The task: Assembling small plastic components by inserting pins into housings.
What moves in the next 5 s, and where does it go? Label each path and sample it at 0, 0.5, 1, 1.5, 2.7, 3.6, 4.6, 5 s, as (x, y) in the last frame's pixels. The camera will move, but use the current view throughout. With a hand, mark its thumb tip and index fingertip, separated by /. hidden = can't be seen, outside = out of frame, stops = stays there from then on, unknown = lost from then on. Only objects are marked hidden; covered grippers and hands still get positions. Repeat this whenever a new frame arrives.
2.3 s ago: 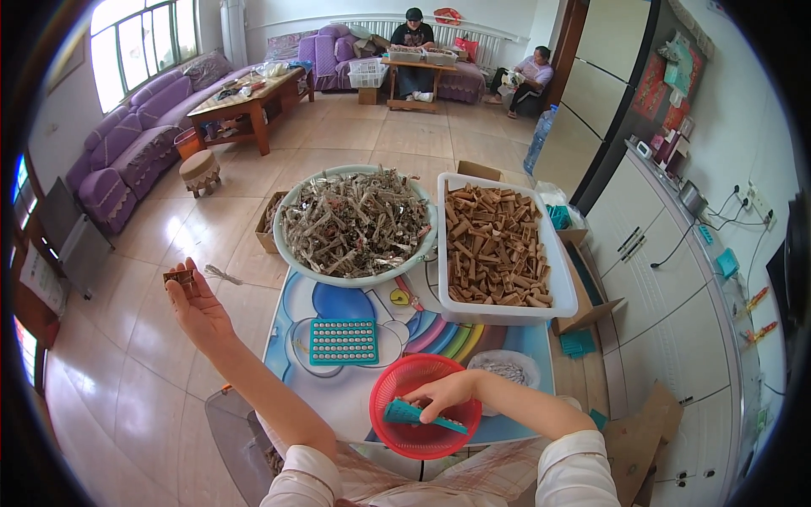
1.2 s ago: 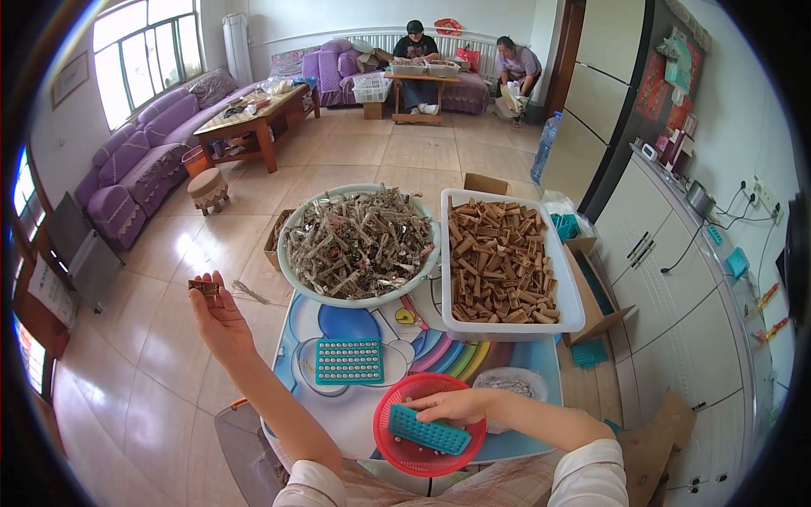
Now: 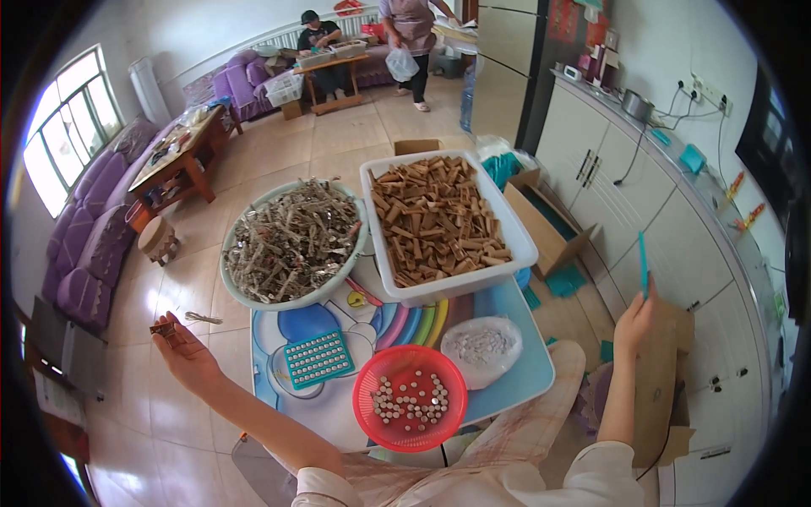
brown plastic housing with wired strip: (163, 330) (200, 297) (275, 283) (337, 309) (359, 320) (269, 272) (369, 294) (385, 304)
silver button battery: hidden hidden hidden hidden (380, 325) hidden (393, 304) (389, 291)
left hand: (156, 336)/(159, 319) (190, 300)/(183, 281) (265, 279)/(261, 255) (337, 308)/(343, 283) (357, 321)/(368, 291) (257, 267)/(263, 256) (361, 286)/(369, 266) (381, 303)/(389, 276)
right hand: (625, 299)/(633, 283) (595, 320)/(597, 309) (414, 382)/(401, 369) (391, 383)/(389, 377) (385, 334)/(384, 329) (406, 398)/(395, 388) (391, 312)/(397, 301) (391, 294)/(395, 285)

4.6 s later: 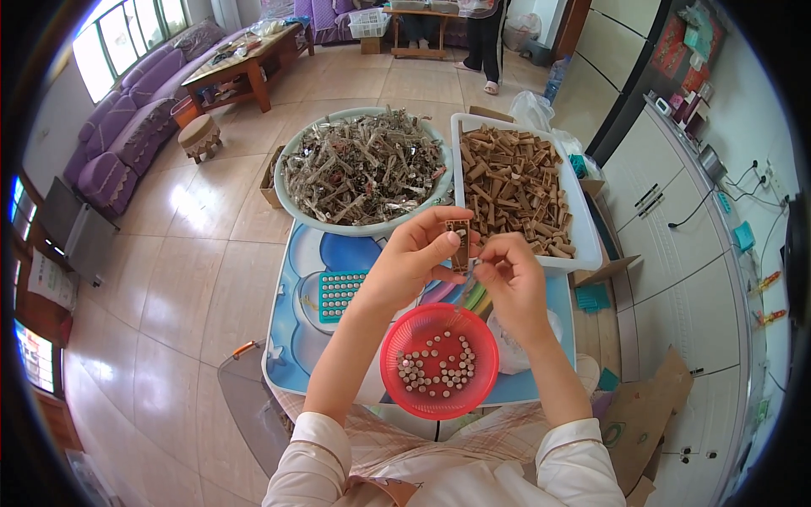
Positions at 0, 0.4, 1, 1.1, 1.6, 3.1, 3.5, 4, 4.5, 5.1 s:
brown plastic housing with wired strip: (459, 245) (476, 261) (478, 263) (478, 262) (440, 244) (428, 236) (461, 258) (472, 265) (476, 268) (479, 273)
silver button battery: (476, 262) (490, 248) (483, 252) (482, 253) hidden hidden hidden hidden hidden hidden
silver button battery: hidden hidden hidden hidden hidden hidden (482, 289) (510, 253) (515, 246) (507, 258)
left hand: (456, 234)/(465, 215) (476, 259)/(486, 232) (484, 259)/(492, 237) (483, 257)/(491, 236) (441, 232)/(454, 217) (427, 222)/(439, 210) (464, 249)/(477, 236) (477, 261)/(489, 249) (481, 265)/(492, 253) (484, 268)/(494, 256)
right hand: (472, 270)/(482, 261) (489, 252)/(499, 244) (491, 261)/(497, 253) (493, 260)/(497, 252) (447, 332)/(450, 312) (450, 348)/(449, 343) (484, 297)/(487, 285) (514, 255)/(518, 251) (517, 254)/(520, 245) (506, 264)/(510, 253)

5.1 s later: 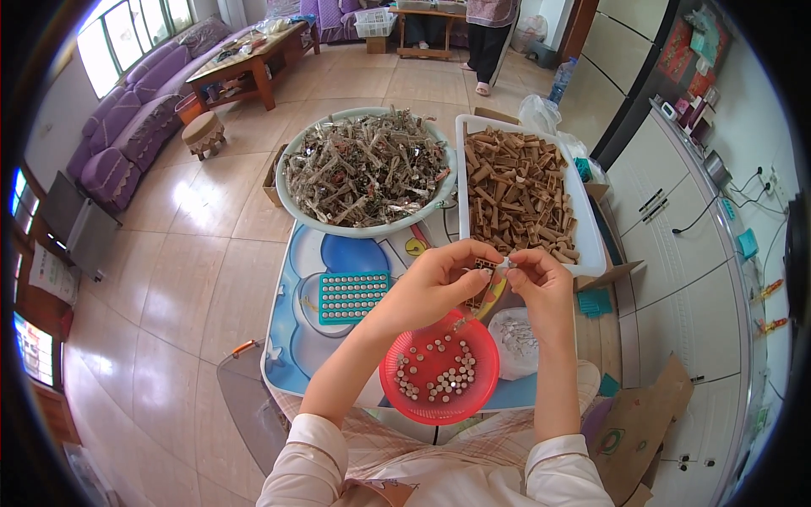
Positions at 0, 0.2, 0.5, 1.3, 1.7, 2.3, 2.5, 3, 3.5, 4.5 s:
brown plastic housing with wired strip: (482, 279) (480, 279) (486, 281) (495, 285) (497, 285) (501, 296) (493, 289) (461, 262) (454, 257) (479, 256)
brown plastic housing cover: hidden hidden hidden hidden hidden hidden hidden hidden (552, 227) (497, 264)
silver button battery: (511, 264) (510, 266) (514, 268) (507, 279) (507, 281) hidden hidden hidden hidden hidden
left hand: (486, 274)/(497, 262) (486, 274)/(497, 262) (491, 279)/(502, 266) (499, 285)/(503, 267) (499, 286)/(503, 268) (500, 308)/(507, 290) (497, 296)/(504, 283) (466, 252)/(472, 244) (460, 238)/(464, 235) (466, 241)/(483, 229)
right hand: (509, 269)/(513, 259) (507, 270)/(510, 264) (511, 272)/(519, 266) (509, 288)/(518, 279) (513, 288)/(519, 281) (510, 303)/(519, 292) (510, 287)/(522, 273) (505, 189)/(520, 183) (536, 225)/(544, 229) (493, 282)/(510, 263)

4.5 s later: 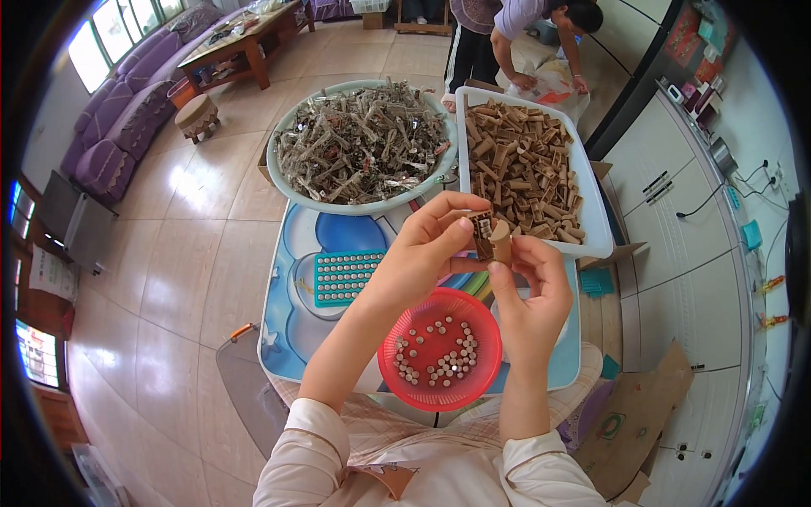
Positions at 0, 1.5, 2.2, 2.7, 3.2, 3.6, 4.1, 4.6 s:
brown plastic housing with wired strip: (483, 234) (504, 288) (507, 277) (498, 257) (487, 240) (490, 241) (486, 239) (519, 299)
brown plastic housing cover: (502, 243) (510, 286) (512, 278) (501, 258) (489, 241) (492, 241) (488, 239) (521, 300)
small clear plastic pin: hidden hidden hidden hidden hidden hidden (538, 317) (563, 319)
left hand: (469, 218)/(486, 206) (515, 296)/(521, 265) (508, 257)/(530, 251) (490, 236)/(510, 235) (476, 221)/(500, 223) (476, 224)/(501, 224) (473, 222)/(497, 223) (516, 280)/(535, 277)
right hand: (498, 263)/(515, 243) (487, 291)/(498, 270) (517, 287)/(496, 276) (548, 320)/(547, 313) (532, 332)/(536, 317) (531, 331)/(533, 316) (542, 323)/(543, 316) (561, 322)/(564, 318)

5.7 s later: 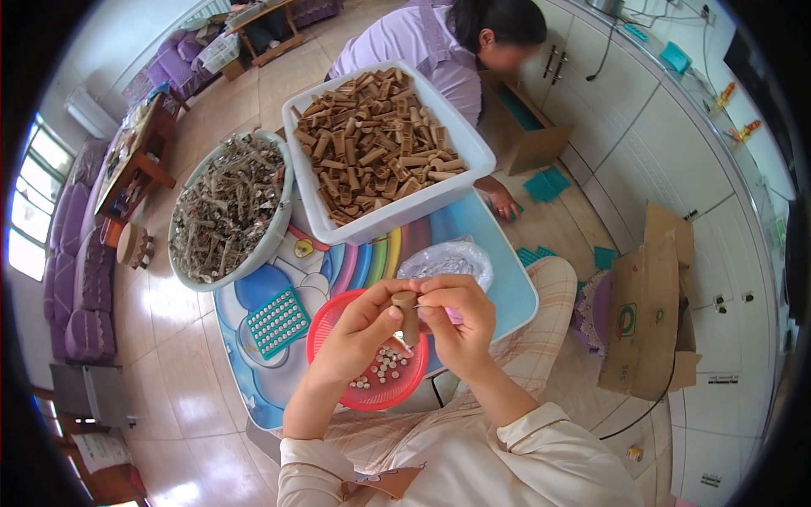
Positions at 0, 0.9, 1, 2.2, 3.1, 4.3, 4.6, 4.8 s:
brown plastic housing with wired strip: (407, 317) (396, 359) (374, 372) hidden hidden hidden hidden hidden
brown plastic housing cover: (409, 317) (399, 359) (377, 373) hidden hidden hidden hidden hidden
left hand: (398, 307)/(417, 286) (377, 355)/(386, 324) (348, 365)/(351, 340) (290, 456)/(288, 455) (283, 461)/(292, 449) (319, 226)/(320, 208) (342, 160)/(338, 142) (356, 176)/(351, 151)
right hand: (422, 305)/(426, 301) (408, 358)/(416, 349) (389, 372)/(393, 363) (388, 456)/(382, 450) (486, 396)/(483, 393) (368, 363)/(367, 355) (356, 365)/(356, 358) (349, 367)/(351, 363)

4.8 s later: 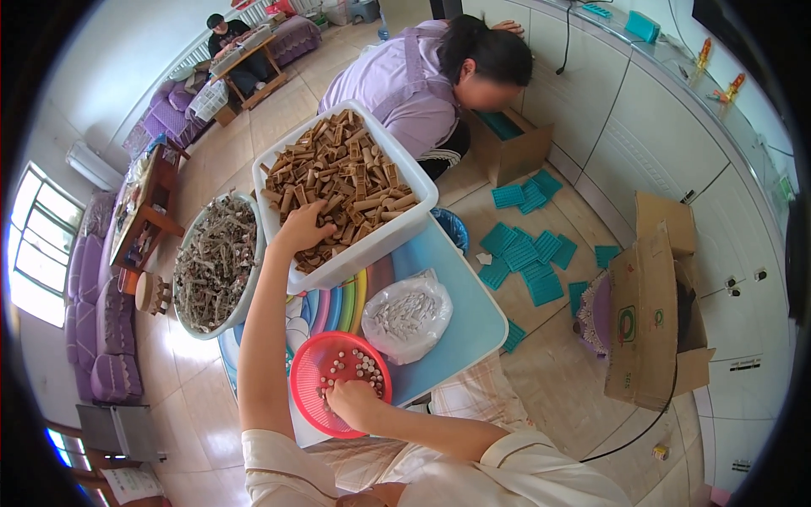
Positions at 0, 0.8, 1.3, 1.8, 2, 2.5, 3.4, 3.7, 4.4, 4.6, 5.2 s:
brown plastic housing: hidden hidden (309, 199) (285, 264) (304, 293) (275, 284) (242, 294) (221, 299) (233, 321) (250, 324) (257, 332)
coiled wire light strip: hidden hidden hidden hidden hidden hidden (251, 285) (245, 302) (253, 312) (271, 325) (300, 328)
left hand: (327, 222)/(321, 198) (325, 220)/(324, 207) (320, 197)/(303, 199) (273, 246)/(295, 243) (283, 278)/(316, 275) (272, 292)/(272, 287) (247, 288)/(239, 278) (229, 286)/(230, 285) (248, 311)/(245, 304) (270, 320)/(265, 310) (276, 327)/(273, 320)
right hand: (336, 398)/(339, 394) (340, 432)/(333, 424) (338, 416)/(334, 409) (336, 410)/(334, 406) (334, 400)/(333, 395) (349, 385)/(345, 377) (286, 303)/(284, 303) (274, 323)/(266, 324) (272, 318)/(263, 318) (269, 334)/(259, 330) (303, 340)/(292, 319)

